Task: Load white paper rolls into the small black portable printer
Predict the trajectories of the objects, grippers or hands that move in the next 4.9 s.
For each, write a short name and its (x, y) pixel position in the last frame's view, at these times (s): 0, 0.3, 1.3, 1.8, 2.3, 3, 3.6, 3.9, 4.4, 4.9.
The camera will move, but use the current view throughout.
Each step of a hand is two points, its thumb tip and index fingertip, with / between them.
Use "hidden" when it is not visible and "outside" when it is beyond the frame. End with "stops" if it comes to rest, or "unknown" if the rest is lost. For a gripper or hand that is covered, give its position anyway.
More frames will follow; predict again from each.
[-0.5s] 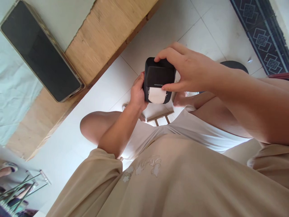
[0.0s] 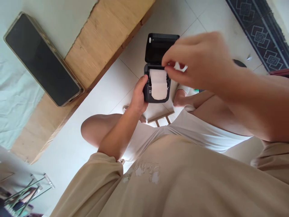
small black portable printer: (158, 81) (159, 81) (147, 84) (147, 85) (149, 83) (149, 82) (149, 81) (152, 80) (153, 81) (144, 81)
thicker white paper roll: (158, 79) (159, 80) outside outside stops
thin white paper roll: hidden hidden outside outside outside (152, 75) (151, 81) (154, 83) (157, 93) (147, 95)
left hand: (145, 73)/(150, 77) (147, 71)/(151, 78) (132, 73)/(139, 81) (134, 76)/(140, 82) (136, 74)/(142, 81) (136, 72)/(142, 80) (142, 76)/(143, 82) (154, 87)/(147, 80) (154, 92)/(147, 79) (136, 74)/(139, 73)
right hand: (169, 64)/(164, 66) (165, 78)/(161, 77) (112, 38)/outside unknown

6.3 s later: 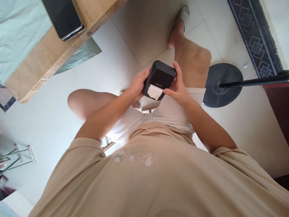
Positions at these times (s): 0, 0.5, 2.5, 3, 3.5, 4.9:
small black portable printer: (159, 81) (151, 85) (143, 86) (141, 85) (142, 85) (149, 85)
thin white paper roll: (155, 92) (147, 95) hidden hidden hidden hidden
left hand: (151, 65)/(151, 73) (141, 71)/(148, 78) (131, 78)/(140, 84) (128, 78)/(137, 84) (130, 78)/(139, 83) (144, 78)/(146, 82)
right hand: (159, 90)/(167, 61) (152, 93)/(155, 67) unknown

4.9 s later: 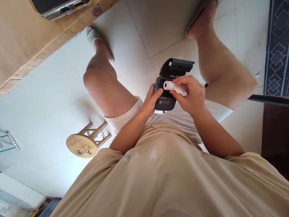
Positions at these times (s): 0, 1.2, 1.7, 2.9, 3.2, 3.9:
thicker white paper roll: (174, 87) (168, 96) (170, 102) (163, 106) (167, 94) (172, 93)
left hand: (164, 85)/(162, 87) (169, 100)/(161, 88) (171, 106)/(163, 87) (153, 82)/(159, 86) (154, 82)/(161, 87) (161, 86)/(161, 90)
right hand: (169, 90)/(171, 86) (183, 88)/(187, 77) (175, 93)/(176, 85) (168, 102)/(171, 83) (181, 86)/(179, 87) (176, 97)/(175, 86)

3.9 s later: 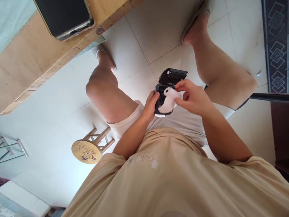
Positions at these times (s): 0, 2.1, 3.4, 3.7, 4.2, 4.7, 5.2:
thin white paper roll: hidden (205, 89) (169, 92) (166, 95) (169, 100) (168, 109) (166, 109)
left hand: (160, 90)/(160, 93) (158, 88)/(159, 92) (162, 92)/(160, 92) (161, 92)/(159, 92) (169, 103)/(162, 92) (163, 95)/(162, 90) (153, 89)/(160, 91)
right hand: (175, 99)/(173, 89) (204, 82)/(196, 76) (172, 96)/(166, 92) (170, 97)/(164, 100) (187, 85)/(189, 66) (171, 99)/(172, 82) (168, 100)/(172, 83)

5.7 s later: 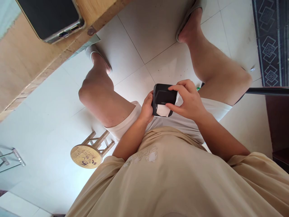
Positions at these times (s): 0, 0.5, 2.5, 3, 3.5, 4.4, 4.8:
thin white paper roll: (163, 110) (165, 98) hidden hidden hidden hidden hidden
left hand: (153, 88)/(158, 93) (154, 90)/(158, 94) (157, 92)/(158, 95) (155, 90)/(156, 93) (154, 90)/(155, 93) (162, 93)/(159, 93) (164, 98)/(157, 92)
right hand: (167, 102)/(167, 89) (173, 92)/(170, 95) unknown

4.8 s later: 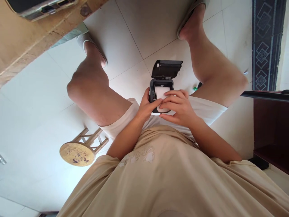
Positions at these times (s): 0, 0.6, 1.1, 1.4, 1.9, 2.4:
thicker white paper roll: (163, 93) (164, 107) (162, 108) (161, 109) (164, 97) (164, 98)
left hand: (164, 97)/(156, 90) (165, 102)/(158, 88) (152, 88)/(157, 92) (151, 86)/(156, 93) (158, 93)/(157, 93) (160, 99)/(157, 96)
right hand: (162, 108)/(163, 108) (193, 86)/(187, 72) (163, 100)/(168, 81) (165, 105)/(169, 84) (176, 93)/(175, 93) (168, 98)/(162, 92)

